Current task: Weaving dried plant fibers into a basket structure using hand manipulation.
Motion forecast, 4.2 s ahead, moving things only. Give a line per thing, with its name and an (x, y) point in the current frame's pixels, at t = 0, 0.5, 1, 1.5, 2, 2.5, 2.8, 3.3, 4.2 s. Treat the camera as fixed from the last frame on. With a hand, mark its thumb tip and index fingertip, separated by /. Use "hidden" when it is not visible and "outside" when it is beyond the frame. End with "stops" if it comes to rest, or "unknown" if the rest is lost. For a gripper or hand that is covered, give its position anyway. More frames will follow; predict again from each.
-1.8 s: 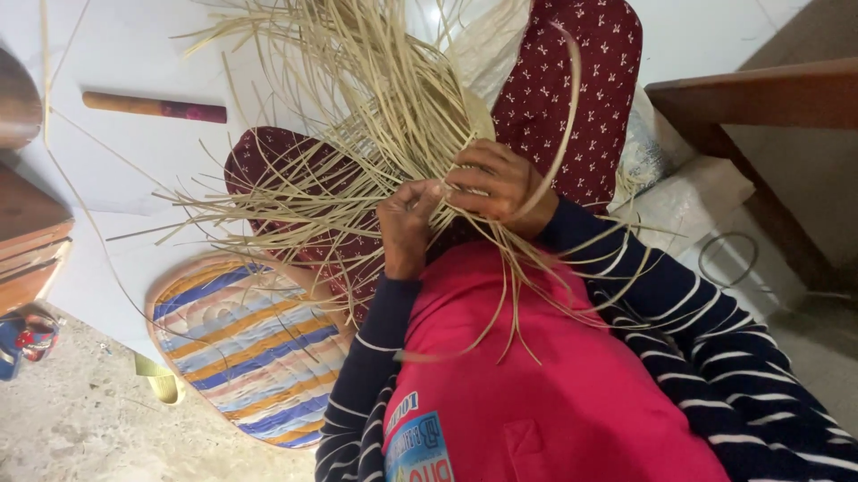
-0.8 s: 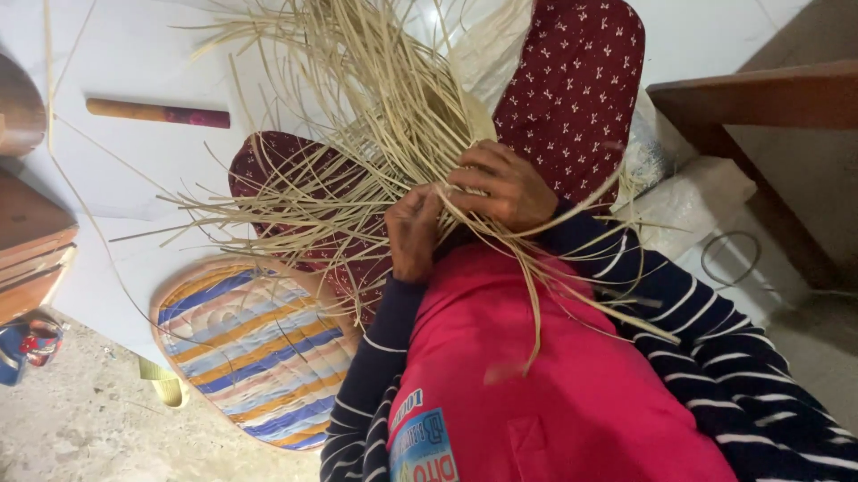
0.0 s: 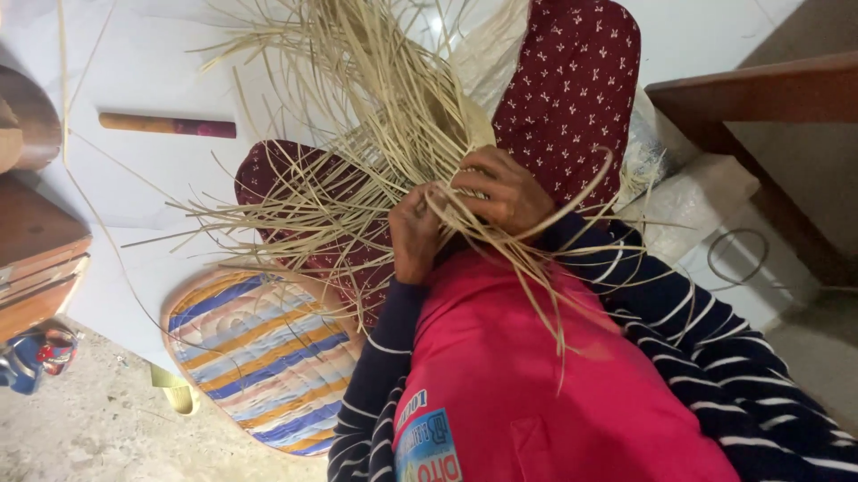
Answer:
left hand: (440, 189)/(448, 200) (453, 197)/(447, 196) (445, 186)/(434, 175) (448, 192)/(444, 206) (447, 192)/(449, 193) (461, 192)/(453, 196) (455, 192)/(456, 193) (462, 194)/(458, 190) (455, 185)/(461, 185)
right hand: (454, 205)/(459, 199) (450, 178)/(459, 179) (478, 185)/(460, 186) (464, 202)/(462, 191) (457, 193)/(464, 186) (448, 185)/(454, 178) (462, 202)/(473, 191) (452, 183)/(458, 177) (456, 163)/(461, 171)

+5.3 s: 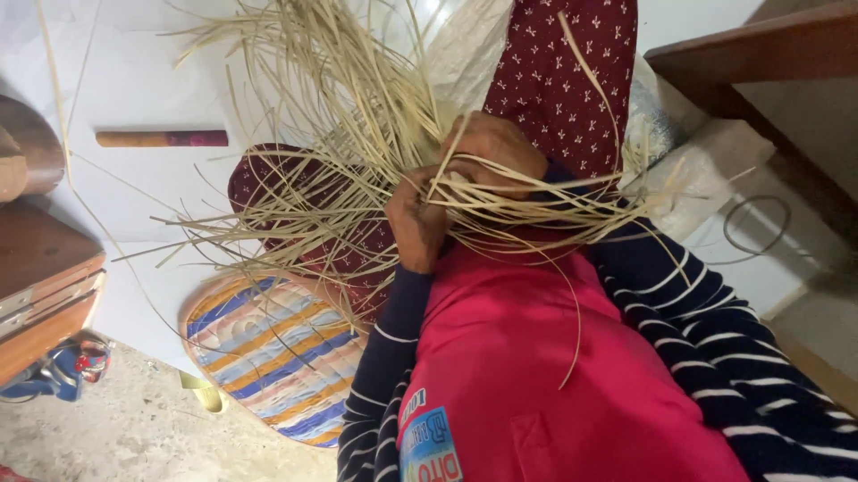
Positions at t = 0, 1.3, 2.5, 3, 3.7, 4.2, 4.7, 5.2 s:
partly woven straw basket: (409, 134) (408, 134) (409, 134) (411, 132) (425, 156) (431, 155) (433, 151) (429, 142)
left hand: (444, 178)/(442, 173) (443, 166)/(443, 161) (442, 167)/(441, 169) (447, 169)/(438, 161) (203, 154)/(159, 160) (415, 174)/(421, 197) (446, 167)/(434, 193) (455, 145)/(452, 147)
right hand: (448, 166)/(451, 167) (464, 183)/(438, 171) (471, 154)/(459, 154) (456, 195)/(450, 191) (494, 275)/(479, 254) (521, 283)/(495, 267) (619, 210)/(640, 217) (476, 156)/(456, 149)

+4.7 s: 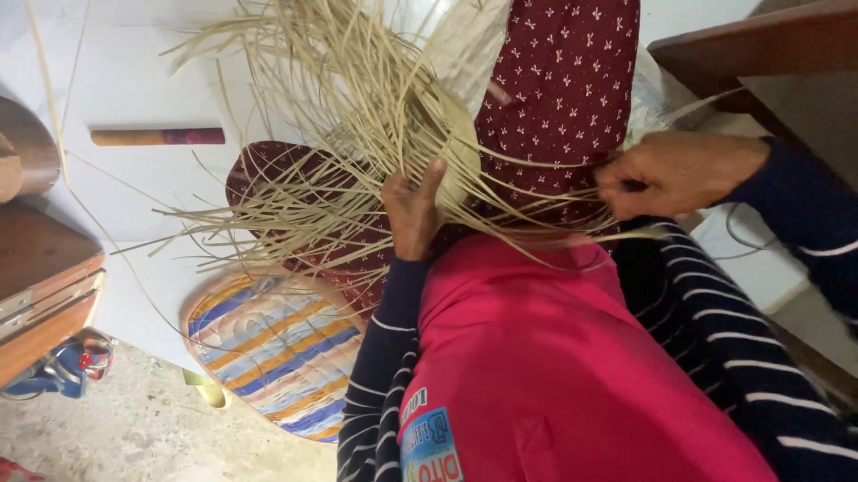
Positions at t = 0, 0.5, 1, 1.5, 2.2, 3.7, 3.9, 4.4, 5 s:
partly woven straw basket: (426, 145) (421, 135) (419, 126) (428, 132) (439, 130) (428, 149) (430, 147) (427, 146) (410, 144)
left hand: (439, 161)/(428, 187) (447, 138)/(445, 140) (461, 125)/(452, 125) (465, 138)/(437, 175) (420, 120)/(420, 160) (428, 191)/(426, 187) (433, 191)/(430, 189) (429, 191)/(427, 192) (421, 192)/(420, 195)
right hand: (617, 200)/(639, 207) (470, 148)/(449, 142) (471, 131)/(450, 119) (479, 138)/(478, 129) (452, 197)/(471, 142) (442, 190)/(473, 156) (448, 205)/(471, 189) (494, 202)/(500, 210) (464, 168)/(443, 152)

